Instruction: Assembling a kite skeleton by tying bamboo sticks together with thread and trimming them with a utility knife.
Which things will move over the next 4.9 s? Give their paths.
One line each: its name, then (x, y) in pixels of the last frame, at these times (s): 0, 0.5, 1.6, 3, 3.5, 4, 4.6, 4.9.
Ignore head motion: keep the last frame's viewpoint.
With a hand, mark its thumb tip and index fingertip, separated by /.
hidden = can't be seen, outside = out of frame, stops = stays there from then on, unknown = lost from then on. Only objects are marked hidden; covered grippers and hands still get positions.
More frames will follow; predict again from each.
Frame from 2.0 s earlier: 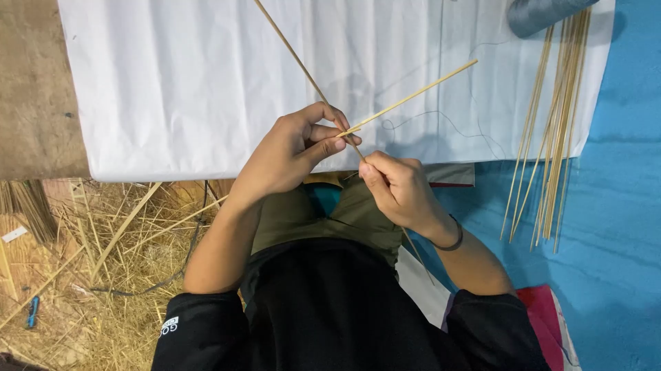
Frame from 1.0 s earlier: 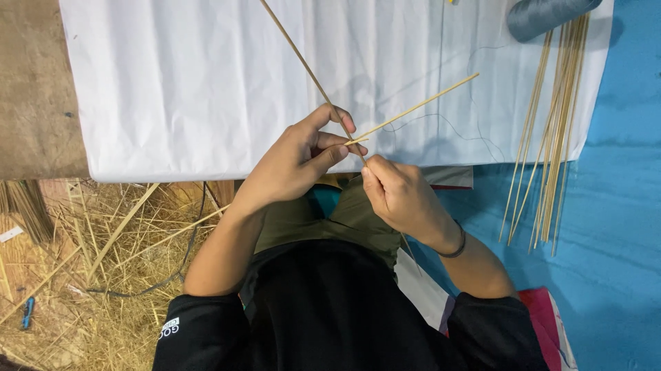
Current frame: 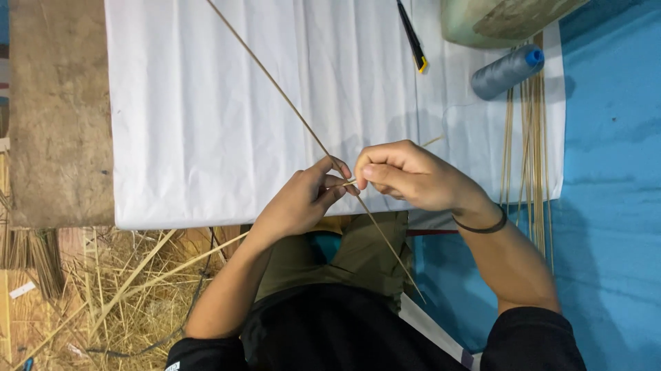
long thin bamboo spar: (322, 147) (331, 140) (329, 148) (320, 150) (321, 151) (323, 154) (326, 165) (328, 164)
left hand: (340, 193)/(348, 183) (346, 188)/(353, 179) (343, 191)/(351, 183) (344, 174)/(345, 178) (332, 177)/(345, 182) (345, 177)/(344, 182) (341, 192)/(340, 195) (339, 194)/(341, 196)
right hand: (366, 167)/(367, 191) (377, 174)/(366, 182) (359, 179)/(363, 180) (350, 169)/(347, 171) (352, 171)/(348, 174) (352, 170)/(350, 171) (349, 186)/(353, 193) (350, 186)/(354, 192)

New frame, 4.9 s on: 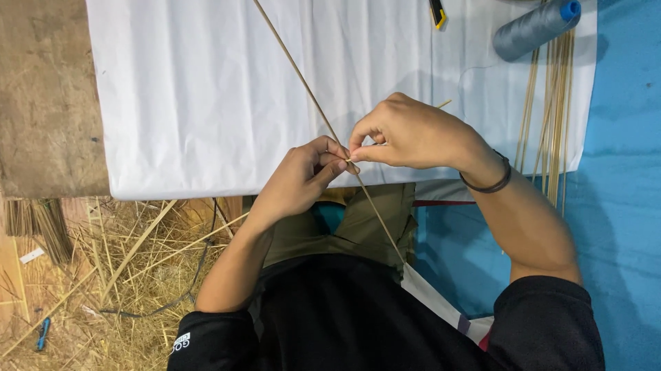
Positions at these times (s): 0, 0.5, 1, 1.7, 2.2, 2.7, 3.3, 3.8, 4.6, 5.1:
long thin bamboo spar: (333, 132) (332, 134) (321, 132) (328, 136) (327, 134) (312, 131) (242, 132) (196, 120) (226, 156) (187, 124)
bamboo spine stick with split notch: (346, 162) (346, 159) (344, 157) (342, 162) (341, 159) (338, 156) (264, 139) (221, 120) (260, 160) (203, 128)
thin grey thread: (465, 70) (468, 71) (472, 68) (468, 70) (467, 70) (472, 69) (327, 125) (294, 165) (320, 96) (322, 167)
left hand: (345, 165)/(347, 166) (339, 158)/(351, 167) (340, 156)/(338, 162) (334, 159)/(347, 167) (336, 157)/(349, 166) (334, 155)/(331, 162) (264, 140)/(266, 141) (218, 115)/(220, 117) (254, 164)/(254, 159) (196, 127)/(197, 124)
right hand: (357, 156)/(361, 163) (356, 155)/(360, 161) (372, 122)/(378, 123) (350, 155)/(355, 161) (352, 155)/(359, 162) (361, 133)/(363, 132) (386, 114)/(386, 111) (354, 210)/(345, 211) (366, 53)/(378, 57) (391, 202)/(381, 188)

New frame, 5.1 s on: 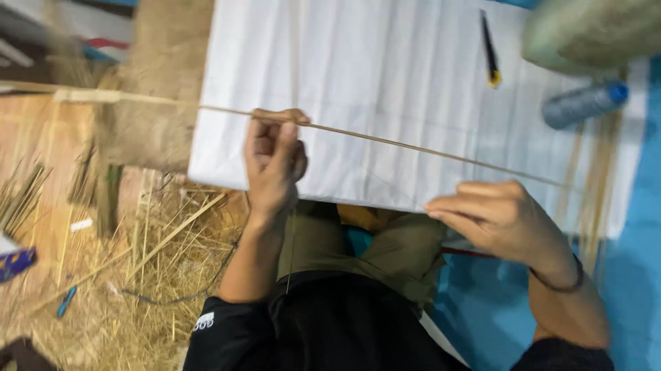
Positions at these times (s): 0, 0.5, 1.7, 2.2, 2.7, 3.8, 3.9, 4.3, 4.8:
long thin bamboo spar: (284, 121) (187, 82) (288, 131) (284, 174) (385, 271) (330, 252) (330, 285) (226, 200) (300, 222)
bamboo spine stick with split notch: (294, 126) (178, 99) (309, 147) (304, 183) (405, 307) (344, 283) (351, 317) (249, 211) (326, 236)
thin grey thread: (377, 177) hidden (366, 173) (399, 184) hidden hidden hidden (330, 179) (466, 300)
left hand: (290, 124)/(290, 123) (162, 97)/(154, 76) (302, 131)/(301, 132) (298, 185)/(306, 181) (398, 306)/(404, 297) (339, 282)/(336, 285) (345, 316)/(344, 310) (246, 206)/(246, 203) (324, 234)/(320, 235)
right hand: (433, 217)/(426, 203) (656, 126)/(618, 112) (418, 231)/(410, 226) outside/(642, 295) unknown

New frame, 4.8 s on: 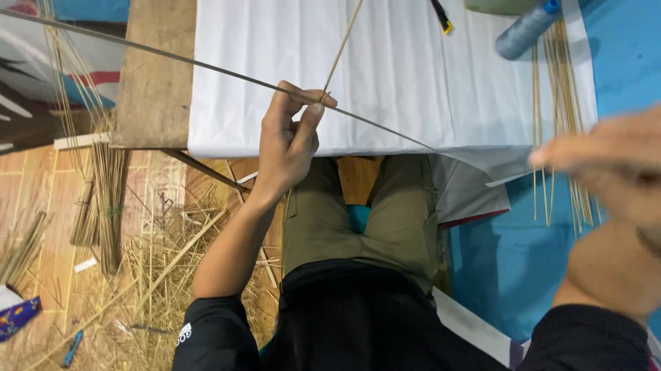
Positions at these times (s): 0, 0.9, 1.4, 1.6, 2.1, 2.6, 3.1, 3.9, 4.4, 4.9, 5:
long thin bamboo spar: (294, 94) (237, 107) (277, 106) (345, 141) (237, 107) (235, 109) (238, 115) (241, 98) (276, 105) (312, 160) (261, 124)
bamboo spine stick with split notch: (319, 106) (262, 109) (297, 119) (374, 169) (263, 114) (258, 124) (258, 127) (261, 118) (290, 124) (321, 186) (277, 141)
thin grey thread: (454, 150) (430, 169) (415, 180) (397, 163) (361, 129) (367, 160) (364, 159) (374, 168) (444, 169) (386, 90) (388, 106)
left hand: (317, 101)/(314, 109) (260, 112)/(258, 110) (301, 114)/(306, 115) (366, 166)/(376, 169) (258, 106)/(255, 110) (237, 112)/(245, 99) (249, 120)/(244, 98) (256, 113)/(248, 90) (288, 123)/(294, 117) (318, 189)/(329, 174) (268, 145)/(275, 121)
right hand: (557, 166)/(525, 157) (410, 116)/(403, 118) (509, 219)/(478, 207) (588, 80)/(564, 80) (419, 148)/(412, 157) (417, 184)/(410, 182) (411, 179)/(403, 180) (418, 191)/(411, 188) (545, 189)/(518, 176) outside/(454, 9) (400, 77)/(395, 80)

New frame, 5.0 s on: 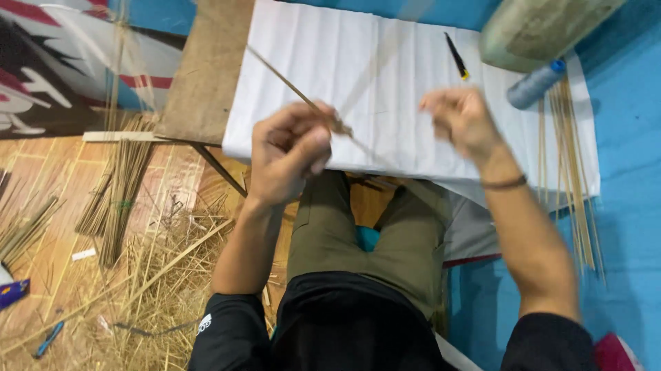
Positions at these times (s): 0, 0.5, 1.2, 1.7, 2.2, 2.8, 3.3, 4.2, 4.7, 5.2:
long thin bamboo spar: (320, 112) (317, 104) (326, 141) (297, 105) (342, 182) (296, 111) (349, 170) (417, 148) (287, 111) (284, 121)
bamboo spine stick with split notch: (330, 129) (329, 119) (344, 157) (313, 118) (374, 208) (309, 121) (352, 182) (426, 181) (301, 124) (290, 142)
thin grey thread: (417, 125) (426, 192) (407, 181) (393, 173) (387, 174) (379, 175) (407, 111) (383, 136) (370, 150) (368, 183)
left hand: (323, 130)/(331, 112) (324, 115)/(327, 106) (338, 157)/(345, 149) (310, 114)/(311, 107) (368, 206)/(376, 201) (306, 118)/(302, 113) (351, 179)/(354, 170) (425, 177)/(428, 174) (298, 117)/(285, 106) (288, 145)/(296, 148)
right hand: (429, 103)/(424, 105) (484, 237)/(470, 220) (402, 119)/(399, 124) (445, 216)/(435, 208) (506, 95)/(471, 65) (430, 212)/(419, 206) (430, 91)/(420, 92) (542, 136)/(537, 142) (429, 181)/(420, 175) (399, 212)/(394, 208)

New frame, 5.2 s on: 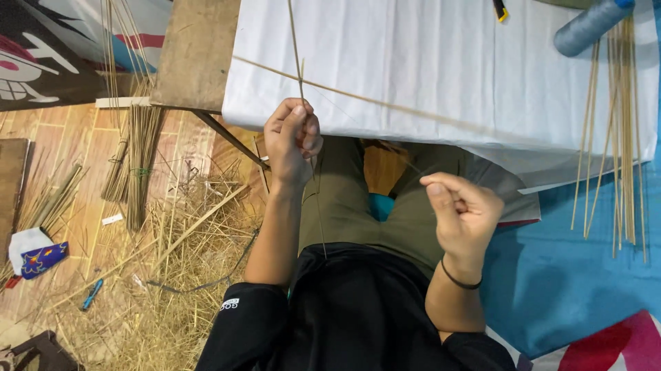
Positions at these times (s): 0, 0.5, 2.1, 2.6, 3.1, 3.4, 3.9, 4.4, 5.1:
long thin bamboo spar: (294, 78) (268, 77) outside outside outside outside (244, 18) (281, 32) (269, 45)
bamboo spine stick with split notch: (303, 103) (289, 97) (230, 44) (214, 49) (200, 54) (220, 10) (268, 47) (285, 57) (290, 69)
thin grey thread: (393, 149) (353, 168) hidden hidden hidden hidden (316, 70) (325, 105) (330, 117)
left hand: (300, 106)/(309, 110) (286, 97)/(294, 99) outside unknown
right hand: (428, 183)/(422, 178) (396, 216)/(381, 210) unknown

